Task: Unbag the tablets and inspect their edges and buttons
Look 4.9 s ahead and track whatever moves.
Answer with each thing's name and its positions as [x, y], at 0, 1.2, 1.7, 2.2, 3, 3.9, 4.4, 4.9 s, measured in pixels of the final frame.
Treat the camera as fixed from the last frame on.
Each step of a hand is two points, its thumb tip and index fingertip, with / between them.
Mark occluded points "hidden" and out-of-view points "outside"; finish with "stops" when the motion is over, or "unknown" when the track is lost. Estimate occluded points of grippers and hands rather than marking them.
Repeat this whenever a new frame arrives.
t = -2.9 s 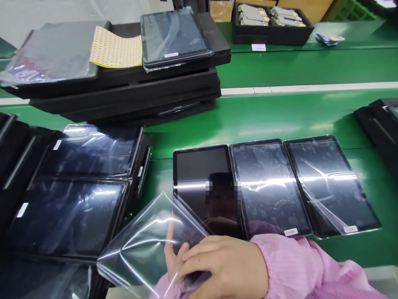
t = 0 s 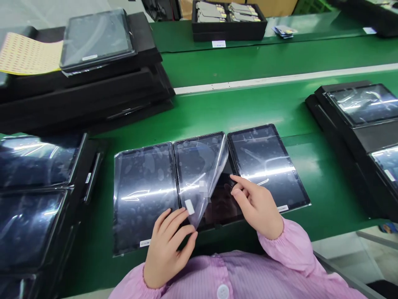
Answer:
clear plastic sleeve: [201, 176] hidden hidden [133, 252] [210, 182] [209, 179] stops
clear plastic sleeve: [267, 169] [267, 169] [267, 169] [267, 169] [267, 169] [267, 169] [264, 170] [278, 180]
left hand: [187, 231]/[193, 233] [184, 223]/[161, 194] [190, 221]/[178, 185] [194, 223]/[172, 176] [233, 209]/[243, 189] [255, 206]/[254, 210] [252, 208]/[255, 213] [252, 205]/[253, 185]

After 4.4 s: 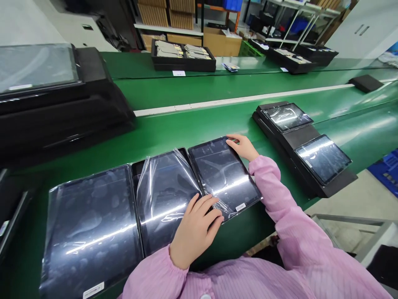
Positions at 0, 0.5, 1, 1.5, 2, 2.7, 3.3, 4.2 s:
dark gray tablet: [92, 233] [92, 233] [92, 233] [92, 233] [92, 233] [92, 233] [92, 233] [106, 229]
dark gray tablet: [224, 177] [224, 177] [224, 177] [224, 177] [224, 177] [228, 179] [219, 214] [179, 196]
clear plastic sleeve: [92, 233] [92, 233] [92, 233] [92, 233] [92, 233] [92, 233] [92, 233] [106, 229]
clear plastic sleeve: [224, 177] [218, 181] [227, 186] [190, 220] [206, 183] [226, 187] [211, 238] [169, 206]
left hand: [215, 214]/[220, 219] [215, 212]/[215, 193] [212, 205]/[216, 207] [209, 207]/[202, 212] unknown
right hand: [223, 140]/[224, 140] [232, 158]/[237, 163] [271, 183]/[284, 188] [182, 269]/[184, 288] [233, 200]/[223, 204] [242, 180]/[247, 176] [240, 209]/[239, 175] [191, 192]/[198, 183]

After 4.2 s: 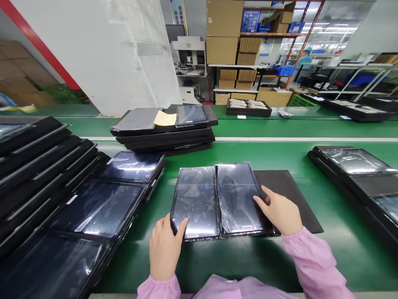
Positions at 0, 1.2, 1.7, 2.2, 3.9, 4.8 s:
dark gray tablet: [195, 202] [246, 204] [241, 199] [241, 197] [257, 174] [254, 165]
dark gray tablet: hidden hidden hidden hidden [272, 176] [270, 164]
dark gray tablet: [243, 198] hidden hidden hidden [262, 175] [261, 166]
clear plastic sleeve: [195, 202] [246, 204] [241, 199] [241, 197] hidden hidden
left hand: [183, 219]/[173, 215] [233, 219]/[231, 211] [219, 197]/[214, 198] [230, 176]/[227, 184] unknown
right hand: [254, 197]/[257, 194] [263, 197]/[260, 209] [256, 189]/[267, 203] [253, 186]/[252, 189] [276, 206]/[278, 163] [252, 201]/[287, 145]

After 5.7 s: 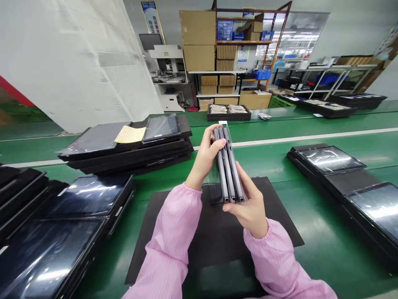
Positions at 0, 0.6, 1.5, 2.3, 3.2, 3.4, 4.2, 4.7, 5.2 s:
dark gray tablet: [221, 164] [223, 164] [222, 178] [223, 194] [224, 194] [224, 193] [223, 213] [223, 218] [224, 213]
dark gray tablet: [234, 163] [236, 162] [236, 176] [238, 191] [239, 191] [239, 190] [239, 209] [239, 216] [240, 209]
dark gray tablet: [227, 164] [230, 164] [229, 177] [231, 193] [231, 193] [231, 192] [231, 211] [232, 218] [233, 211]
left hand: [224, 139]/[222, 128] [227, 137]/[224, 129] [228, 151]/[224, 135] [232, 170]/[230, 142] [234, 168]/[228, 143] [234, 168]/[228, 143] [224, 168]/[231, 155] [223, 172]/[235, 159] [236, 179]/[236, 154]
right hand: [217, 210]/[237, 161] [232, 204]/[239, 160] [216, 235]/[237, 166] [216, 253]/[239, 172] [215, 254]/[238, 172] [215, 253]/[247, 173] [217, 263]/[236, 206] [217, 260]/[233, 218] [217, 259]/[234, 216]

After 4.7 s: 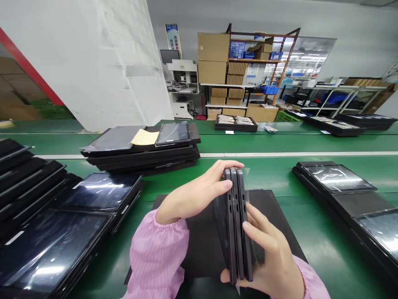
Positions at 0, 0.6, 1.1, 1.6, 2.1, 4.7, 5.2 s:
dark gray tablet: [229, 224] [231, 219] [233, 231] [232, 200] [244, 196] [208, 196] [210, 197]
dark gray tablet: [245, 223] [246, 217] [249, 230] [247, 200] [257, 193] [218, 194] [220, 196]
dark gray tablet: [238, 224] [239, 218] [241, 230] [240, 200] [251, 195] [213, 195] [215, 197]
left hand: [232, 180]/[243, 169] [244, 187]/[245, 164] [232, 173]/[248, 173] [224, 144]/[229, 165] [231, 145]/[224, 165] unknown
right hand: [220, 267]/[239, 224] [220, 265]/[240, 223] [220, 276]/[240, 241] [220, 249]/[260, 187] [245, 229]/[255, 180] [223, 232]/[214, 199] [230, 227]/[212, 208]

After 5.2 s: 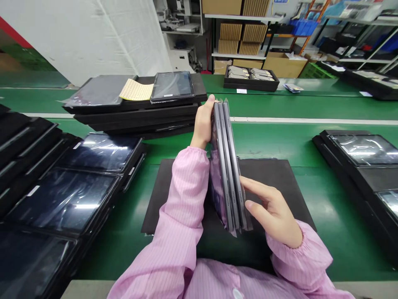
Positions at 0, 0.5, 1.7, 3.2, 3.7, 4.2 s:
dark gray tablet: [222, 166] [222, 171] [218, 185] [222, 209] [227, 204] [232, 179]
dark gray tablet: [234, 165] [234, 169] [232, 184] [239, 209] [249, 204] [250, 180]
dark gray tablet: [228, 166] [228, 170] [225, 184] [231, 209] [240, 204] [241, 179]
right hand: [245, 199]/[225, 178] [237, 212]/[227, 181] [211, 225]/[223, 172] [231, 222]/[228, 194] [225, 234]/[221, 190] [220, 202]/[244, 167]

